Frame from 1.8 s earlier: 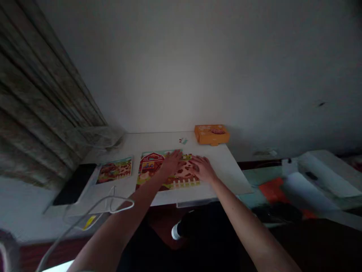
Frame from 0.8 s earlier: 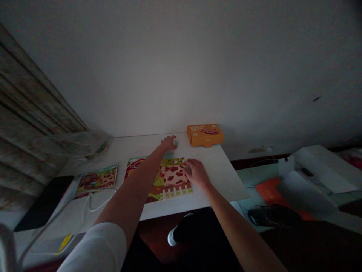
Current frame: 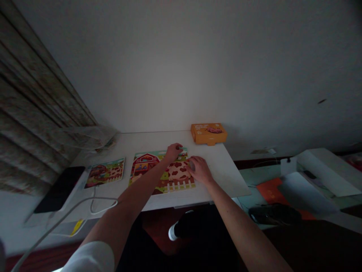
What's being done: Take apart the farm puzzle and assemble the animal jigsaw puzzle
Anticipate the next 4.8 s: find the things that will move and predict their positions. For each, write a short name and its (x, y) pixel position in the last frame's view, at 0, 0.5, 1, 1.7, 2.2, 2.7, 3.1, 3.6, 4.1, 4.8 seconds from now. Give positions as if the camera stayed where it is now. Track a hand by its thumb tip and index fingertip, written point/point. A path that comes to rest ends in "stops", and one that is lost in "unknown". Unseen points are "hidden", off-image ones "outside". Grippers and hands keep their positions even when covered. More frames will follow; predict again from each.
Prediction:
farm jigsaw puzzle: (162, 172) (162, 172) (162, 172) (162, 172) (162, 172) (161, 171) (161, 171) (164, 172) (204, 171) (209, 170)
sky corner puzzle piece: (183, 150) (183, 150) (183, 151) (182, 152) (182, 152) (182, 152) (181, 153) (185, 153) (217, 152) (221, 151)
left hand: (181, 150)/(182, 147) (181, 150)/(181, 148) (182, 155)/(183, 152) (176, 172)/(178, 168) (137, 186)/(143, 178) (154, 187)/(154, 173) (137, 192)/(139, 180) (137, 189)/(140, 182) (182, 198)/(184, 185) (185, 193)/(186, 182)
right hand: (187, 166)/(187, 161) (186, 166)/(187, 161) (186, 166)/(186, 161) (186, 166)/(186, 161) (195, 160)/(194, 159) (164, 179)/(169, 166) (176, 178)/(175, 171) (194, 177)/(191, 171) (227, 173)/(225, 171) (226, 172)/(232, 168)

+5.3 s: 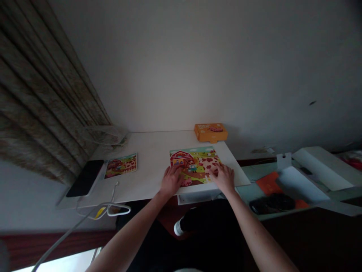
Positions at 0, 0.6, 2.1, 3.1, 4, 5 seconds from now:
farm jigsaw puzzle: (195, 165) (170, 170) stops
sky corner puzzle piece: (209, 149) (189, 152) hidden (180, 142) stops
pale green puzzle piece: hidden hidden hidden (170, 153) (168, 153) (164, 150)
left hand: (182, 175)/(183, 169) (168, 178)/(168, 167) (165, 149)/(160, 154) (167, 156)/(166, 151) (169, 156)/(166, 152) (171, 165)/(166, 159)
right hand: (209, 170)/(215, 165) (189, 170)/(193, 165) (175, 147)/(182, 153) (172, 156)/(172, 150) (178, 145)/(178, 141) (177, 162)/(182, 157)

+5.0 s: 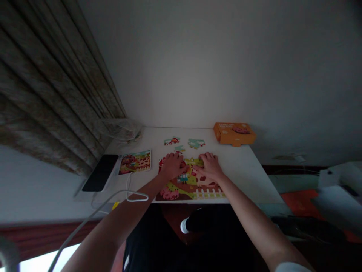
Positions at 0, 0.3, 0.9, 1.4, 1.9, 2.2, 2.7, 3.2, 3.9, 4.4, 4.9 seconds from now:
red barn puzzle section: hidden hidden (177, 161) (183, 153) (175, 143) (173, 143) (169, 146) (169, 146) hidden hidden hidden
green field puzzle section: hidden (197, 161) (197, 161) (197, 154) (194, 143) (192, 142) (192, 142) (193, 142) (196, 145) stops
red barn wall puzzle piece: hidden hidden hidden hidden hidden hidden (163, 163) hidden hidden (163, 162) (166, 150)
left hand: (187, 166)/(181, 159) (187, 165)/(182, 160) (188, 159)/(182, 160) (189, 150)/(185, 155) (181, 141)/(177, 141) (177, 144)/(176, 141) (197, 154)/(197, 145) (190, 151)/(190, 144) (172, 158)/(166, 151) (165, 174)/(163, 160) (170, 152)/(167, 148)
right hand: (194, 164)/(199, 159) (195, 164)/(200, 160) (195, 163)/(201, 162) (194, 157)/(200, 157) (188, 145)/(194, 143) (190, 143)/(188, 143) unknown

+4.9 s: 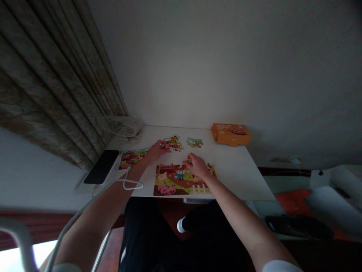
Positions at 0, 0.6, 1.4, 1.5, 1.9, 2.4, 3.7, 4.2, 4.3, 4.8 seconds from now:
cow head puzzle piece: (189, 160) (195, 160) (191, 148) stops
farmer puzzle piece: hidden hidden hidden hidden hidden (181, 168) (183, 166) (182, 161) (181, 159) (175, 145)
left hand: (169, 150)/(166, 146) (172, 155)/(170, 151) (178, 172)/(174, 165) (178, 172)/(174, 164) (179, 168)/(173, 167) (177, 153)/(171, 155) (184, 170)/(184, 164) (184, 163)/(181, 162) (183, 161)/(180, 159) (178, 147)/(178, 146)
right hand: (184, 161)/(187, 159) (193, 150)/(195, 158) (192, 151)/(194, 146) (194, 158)/(195, 153) (191, 170)/(193, 163) (190, 171)/(192, 163) (195, 167)/(197, 166) (193, 167)/(199, 164) (193, 167)/(199, 166) (195, 156)/(199, 163)

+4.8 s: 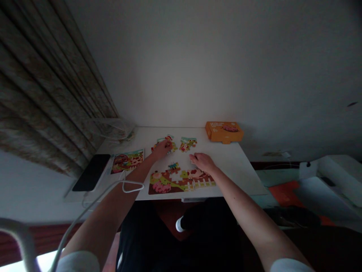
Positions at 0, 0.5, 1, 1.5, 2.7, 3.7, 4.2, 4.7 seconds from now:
farm jigsaw puzzle: (180, 183) (176, 181) (166, 179) (169, 177) stops
cow and fence puzzle section: (195, 178) (193, 177) (188, 164) (188, 164) (176, 153) (161, 147) (161, 147) hidden
left hand: (172, 147)/(172, 146) (193, 180)/(196, 174) (188, 168)/(193, 163) (207, 171)/(206, 162) (176, 154)/(173, 151) (161, 159)/(159, 153) (167, 180)/(164, 168) (168, 170)/(161, 170)
right hand: (189, 155)/(193, 162) (190, 154)/(196, 160) (195, 149)/(198, 158) (196, 143)/(198, 155) (181, 156)/(182, 155) (186, 158)/(185, 154) (176, 170)/(178, 162) (175, 169)/(180, 163)

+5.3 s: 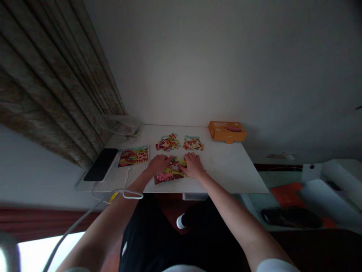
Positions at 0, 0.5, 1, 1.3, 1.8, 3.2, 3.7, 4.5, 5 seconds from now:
white fence puzzle piece: (201, 173) (201, 173) (201, 173) (201, 173) (201, 173) (202, 173) (200, 169) (191, 153) hidden
left hand: (173, 157)/(168, 166) (171, 152)/(168, 162) (174, 145)/(169, 146) (170, 145)/(170, 144) (169, 151)/(170, 148) (171, 133)/(171, 136) (164, 157)/(167, 154) (159, 178)/(164, 169) (169, 175)/(168, 170)
right hand: (178, 163)/(183, 161) (182, 148)/(187, 146) (189, 138)/(193, 139) (193, 141)/(192, 140) (192, 146)/(192, 142) (200, 178)/(202, 171) (202, 171)/(203, 168) (188, 159)/(188, 155) (180, 174)/(182, 169)

